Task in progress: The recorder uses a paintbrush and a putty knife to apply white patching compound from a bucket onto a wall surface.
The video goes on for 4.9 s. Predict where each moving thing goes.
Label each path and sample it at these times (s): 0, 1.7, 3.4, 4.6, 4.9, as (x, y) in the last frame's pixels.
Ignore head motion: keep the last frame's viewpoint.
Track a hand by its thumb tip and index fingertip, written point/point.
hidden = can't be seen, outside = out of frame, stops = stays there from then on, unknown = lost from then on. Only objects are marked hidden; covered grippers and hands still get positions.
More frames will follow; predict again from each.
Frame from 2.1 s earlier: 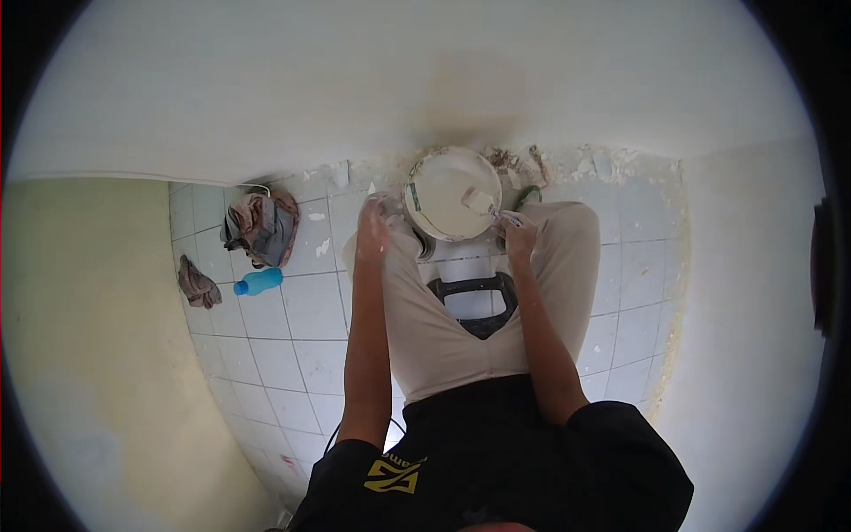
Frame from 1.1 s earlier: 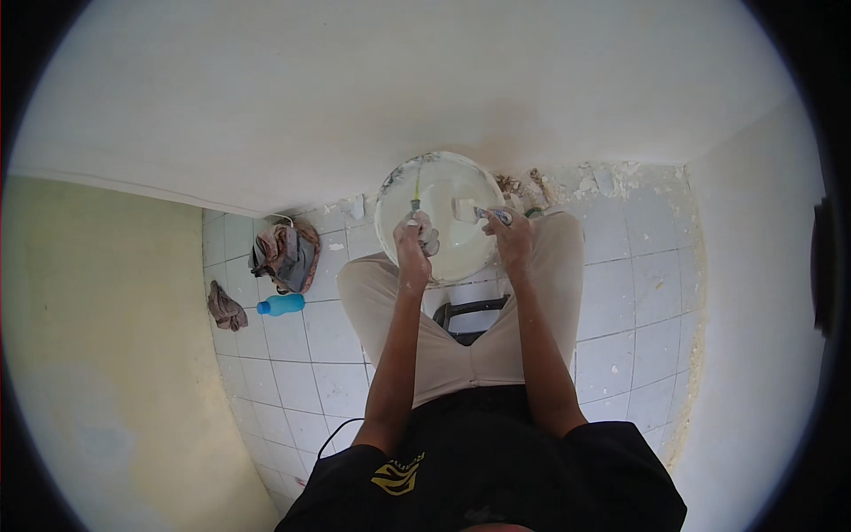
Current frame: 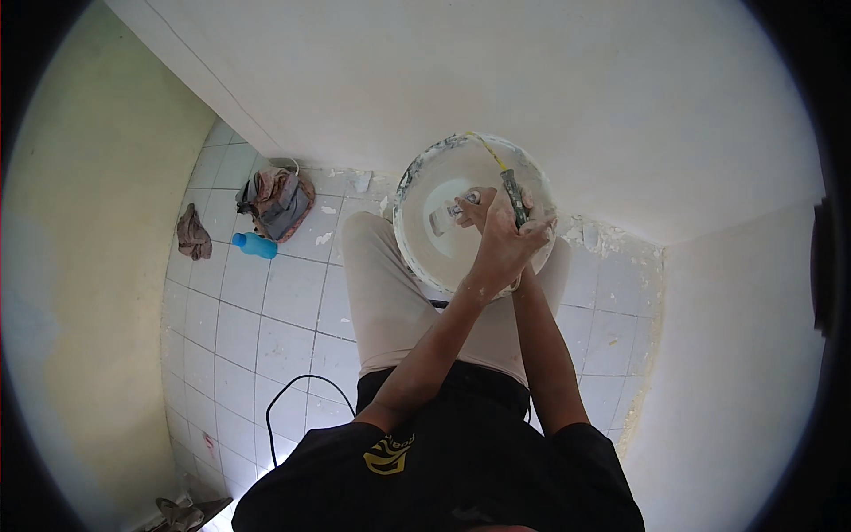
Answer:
white bucket of compound: (473, 217) (463, 220) (476, 219) (455, 226) (453, 216)
left hand: (547, 225)/(529, 202) (535, 236)/(514, 207) (560, 252)/(540, 216) (538, 258)/(522, 225) (540, 255)/(515, 216)

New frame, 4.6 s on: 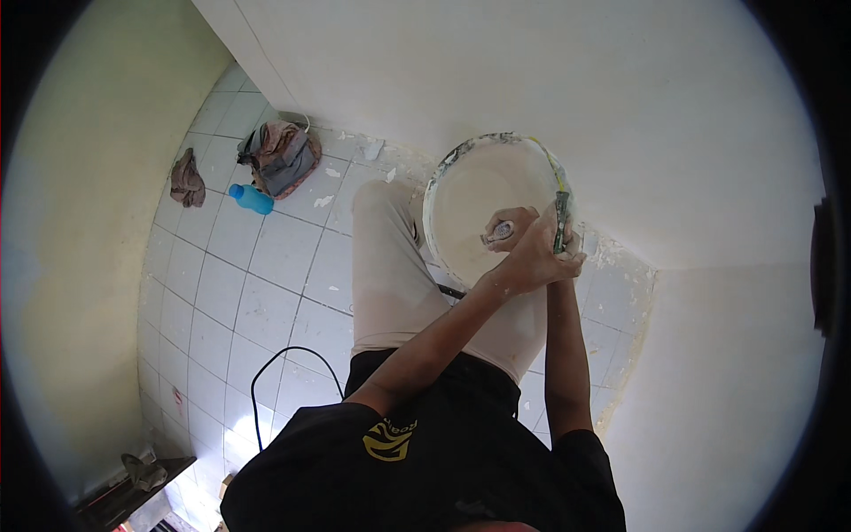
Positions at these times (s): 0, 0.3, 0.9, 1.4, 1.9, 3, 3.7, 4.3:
white bucket of compound: (499, 217) (497, 207) (501, 205) (507, 207) (505, 212) (513, 204) (508, 205) (501, 210)
left hand: (582, 264)/(571, 228) (585, 262)/(566, 218) (572, 246)/(568, 220) (580, 253)/(575, 234) (579, 249)/(573, 226) (571, 252)/(570, 216) (568, 259)/(560, 223) (577, 265)/(570, 231)

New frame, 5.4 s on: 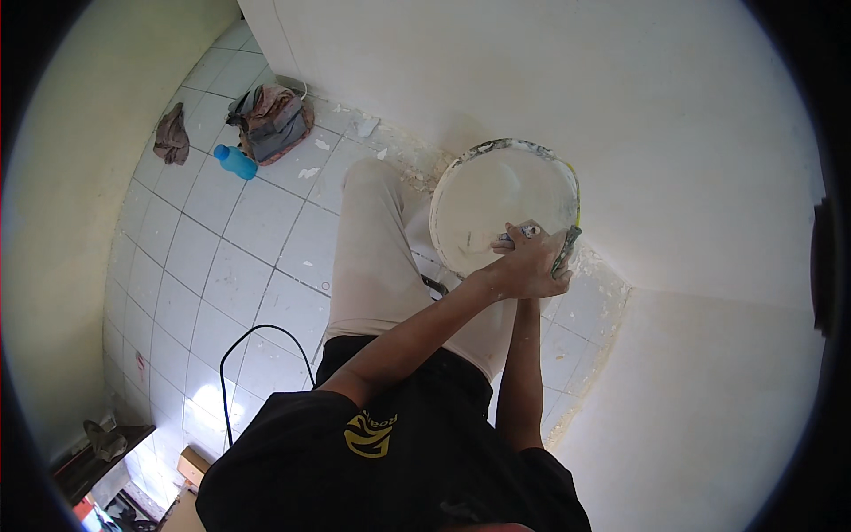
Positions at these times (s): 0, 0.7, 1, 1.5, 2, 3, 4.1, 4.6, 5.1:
paint-covered paintbrush: (493, 241) (483, 241) (479, 246) (506, 230) (498, 234) (482, 239) (484, 213) (482, 206) (485, 188)
white bucket of compound: (504, 215) (506, 221) (505, 221) (504, 214) (506, 212) (508, 217) (470, 179) (463, 187) (459, 189)
left hand: (559, 282)/(558, 241) (562, 277)/(562, 245) (565, 279)/(567, 242) (561, 273)/(562, 244) (562, 271)/(559, 227) (563, 270)/(564, 240) (494, 174)/(491, 179) (465, 173)/(465, 183) (429, 130)/(424, 126)
right hand: (506, 230)/(509, 233) (487, 230)/(492, 231) (483, 237)/(488, 235) (524, 226)/(524, 220) (520, 229)/(519, 221) (485, 233)/(490, 224) (496, 221)/(493, 220) (489, 224)/(488, 223) (493, 216)/(487, 207)

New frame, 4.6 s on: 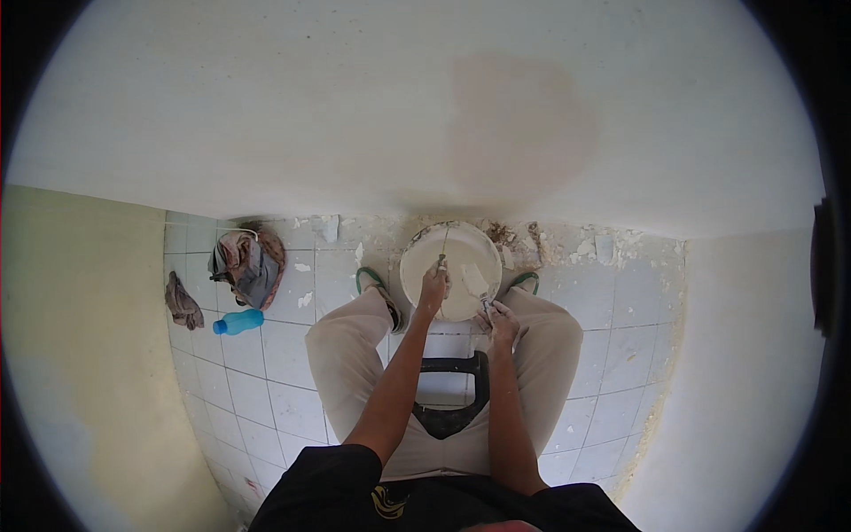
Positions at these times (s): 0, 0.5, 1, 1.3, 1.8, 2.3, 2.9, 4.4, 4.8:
paint-covered paintbrush: (479, 289) (467, 282) (475, 286) (474, 267) (351, 116) outside (399, 153) hidden (409, 97)
left hand: (443, 263)/(449, 271) (378, 237)/(374, 233) (366, 302)/(371, 293) (361, 313)/(363, 305) (370, 315)/(370, 308) (345, 314)/(354, 305) (328, 310)/(338, 302) (338, 298)/(348, 296) (338, 299)/(348, 297)
right hand: (494, 308)/(493, 303) (488, 313)/(480, 299) (500, 328)/(492, 310) (482, 313)/(482, 289) (374, 188)/(369, 200) outside/(286, 5) (398, 163)/(390, 186) unknown

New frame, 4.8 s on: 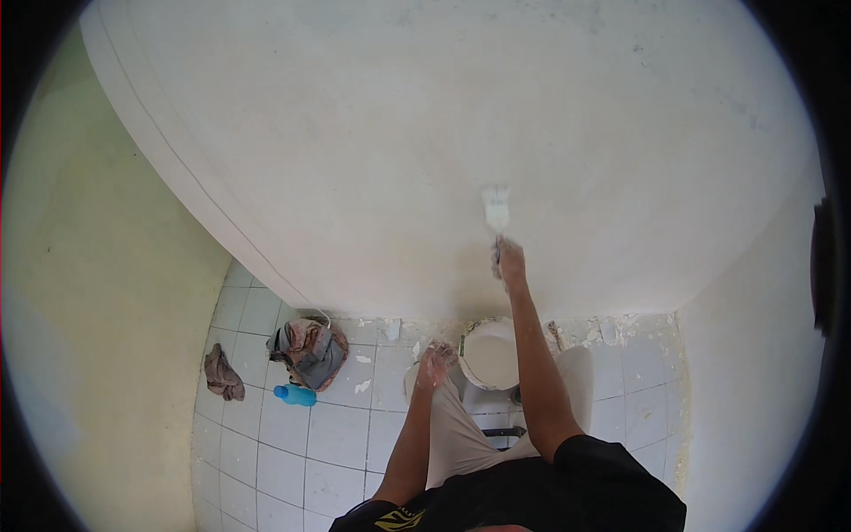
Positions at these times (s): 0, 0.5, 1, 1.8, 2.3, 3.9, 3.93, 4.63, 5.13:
paint-covered paintbrush: (497, 221) (464, 151) (480, 224) (438, 89) (492, 254) (507, 87) (508, 100) (499, 102) (467, 184)
right hand: (496, 236)/(494, 244) (466, 166)/(465, 176) (479, 245)/(480, 248) (439, 132)/(437, 132) (489, 257)/(485, 267) (499, 123)/(496, 125) (502, 138)/(500, 138) (497, 125)/(493, 131) (471, 211)/(469, 215)

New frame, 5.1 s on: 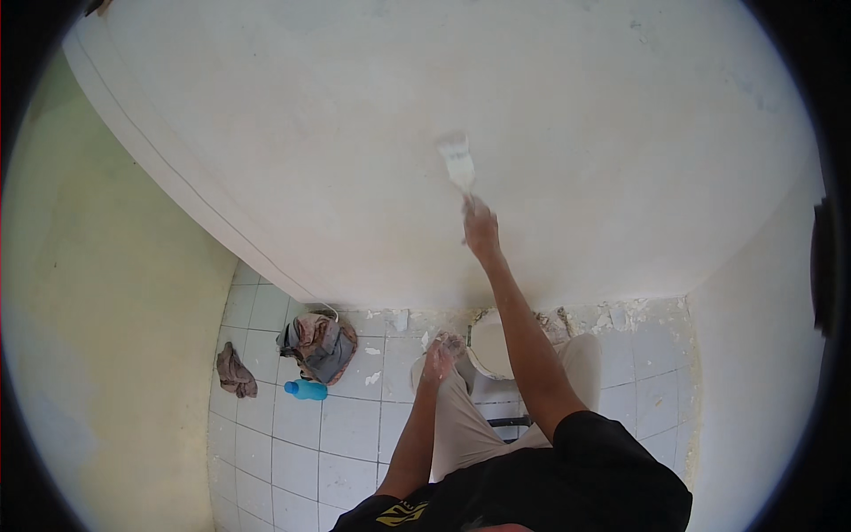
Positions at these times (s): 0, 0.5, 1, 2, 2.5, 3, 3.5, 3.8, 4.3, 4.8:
paint-covered paintbrush: (461, 173) (481, 232) (424, 87) (406, 93) (452, 183) (426, 130) (449, 91) (455, 168) (453, 79) (473, 41)
right hand: (467, 201)/(465, 204) (472, 251)/(476, 244) (436, 131)/(431, 138) (404, 108)/(400, 126) (448, 214)/(451, 208) (412, 150)/(411, 155) (438, 121)/(438, 126) (458, 173)/(452, 177) (462, 122)/(472, 128) (497, 75)/(504, 82)

